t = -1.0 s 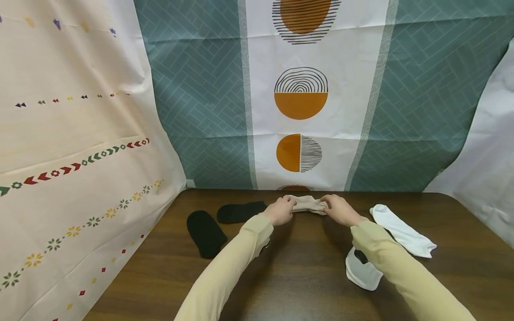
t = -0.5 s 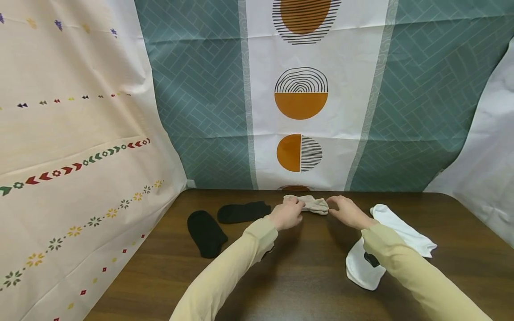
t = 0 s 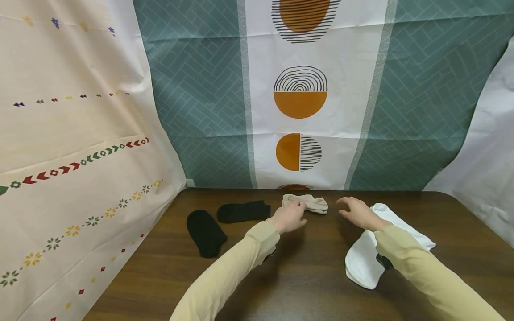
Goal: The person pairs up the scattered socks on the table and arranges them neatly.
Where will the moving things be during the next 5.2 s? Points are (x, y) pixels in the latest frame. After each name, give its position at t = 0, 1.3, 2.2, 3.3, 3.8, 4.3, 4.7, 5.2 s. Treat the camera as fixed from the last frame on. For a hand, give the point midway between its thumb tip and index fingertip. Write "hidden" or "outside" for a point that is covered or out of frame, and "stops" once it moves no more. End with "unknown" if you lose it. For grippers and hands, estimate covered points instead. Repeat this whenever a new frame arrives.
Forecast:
white ankle sock: (366, 258) (366, 258) (366, 258) (371, 253) (371, 251) (366, 252) (361, 254) (350, 254)
left hand: (303, 216) (330, 239) (341, 253) (350, 263) (349, 261) (344, 255) (338, 254) (322, 251)
right hand: (337, 208) (359, 222) (368, 230) (368, 233) (369, 233) (369, 236) (370, 236) (364, 236)

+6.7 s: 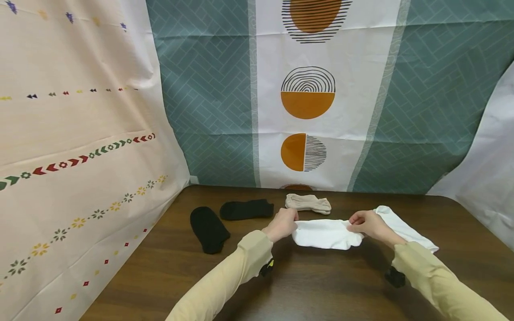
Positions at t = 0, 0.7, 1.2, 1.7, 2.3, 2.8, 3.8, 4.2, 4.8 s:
white ankle sock: (326, 235) (316, 234) (312, 235) (312, 238) (311, 239) (311, 239) stops
left hand: (292, 225) (284, 224) (281, 225) (281, 228) (280, 229) (281, 230) (283, 230) (284, 229) (288, 225)
right hand: (347, 228) (337, 230) (334, 232) (334, 234) (333, 235) (333, 236) (335, 232) (338, 229) (345, 227)

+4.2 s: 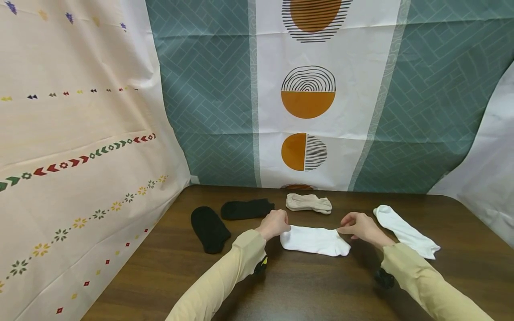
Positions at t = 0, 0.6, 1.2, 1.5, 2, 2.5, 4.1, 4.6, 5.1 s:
white ankle sock: (406, 233) (406, 233) (406, 233) (406, 233) (406, 233) (406, 233) hidden (414, 226) (412, 225)
left hand: (284, 228) (289, 224) (298, 221) (305, 219) (315, 220) (327, 224) (372, 245) (374, 246) (378, 243)
right hand: (339, 229) (346, 226) (358, 225) (365, 226) (376, 227) (392, 227) unknown

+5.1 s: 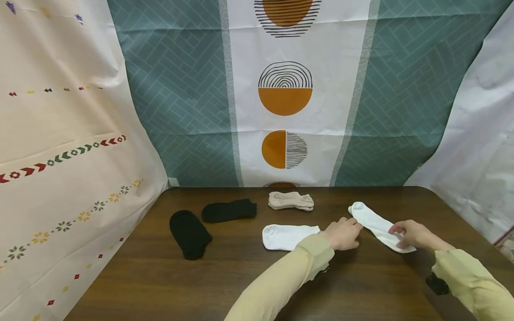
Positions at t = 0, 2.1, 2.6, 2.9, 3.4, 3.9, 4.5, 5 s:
white ankle sock: (381, 227) (362, 232) (360, 233) (356, 232) (355, 230) (353, 223) (343, 222) (335, 225)
left hand: (358, 238) (342, 221) (341, 223) (340, 223) (342, 220) (332, 214) (321, 207) (314, 206)

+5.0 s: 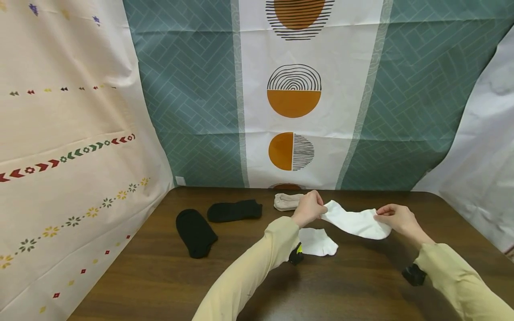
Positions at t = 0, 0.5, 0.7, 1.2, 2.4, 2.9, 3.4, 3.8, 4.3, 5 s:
white ankle sock: (356, 224) (349, 224) (346, 222) (335, 220) (319, 218) (314, 220) (310, 223) (307, 226) (304, 230) (303, 236)
left hand: (321, 208) (315, 211) (311, 210) (300, 209) (284, 209) (279, 212) (276, 214) (272, 219) (269, 224) (269, 230)
right hand: (376, 217) (368, 215) (367, 214) (357, 213) (341, 213) (335, 214) (332, 217) (329, 219) (326, 224) (324, 228)

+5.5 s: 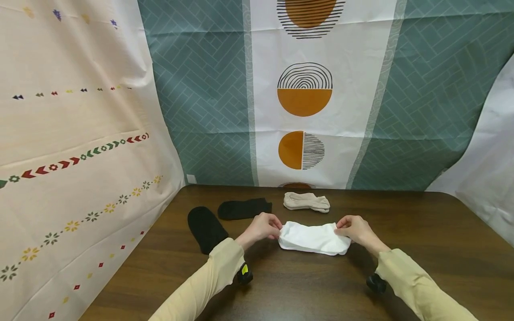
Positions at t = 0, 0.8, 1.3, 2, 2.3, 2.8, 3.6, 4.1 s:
white ankle sock: (313, 237) (313, 238) (313, 238) (313, 237) (313, 238) (312, 234) (310, 224) (310, 222)
left hand: (279, 233) (285, 218) (294, 226) (293, 241) (292, 244) (291, 239) (291, 231) (293, 230)
right hand: (336, 231) (334, 223) (329, 228) (327, 241) (326, 243) (324, 239) (322, 232) (321, 231)

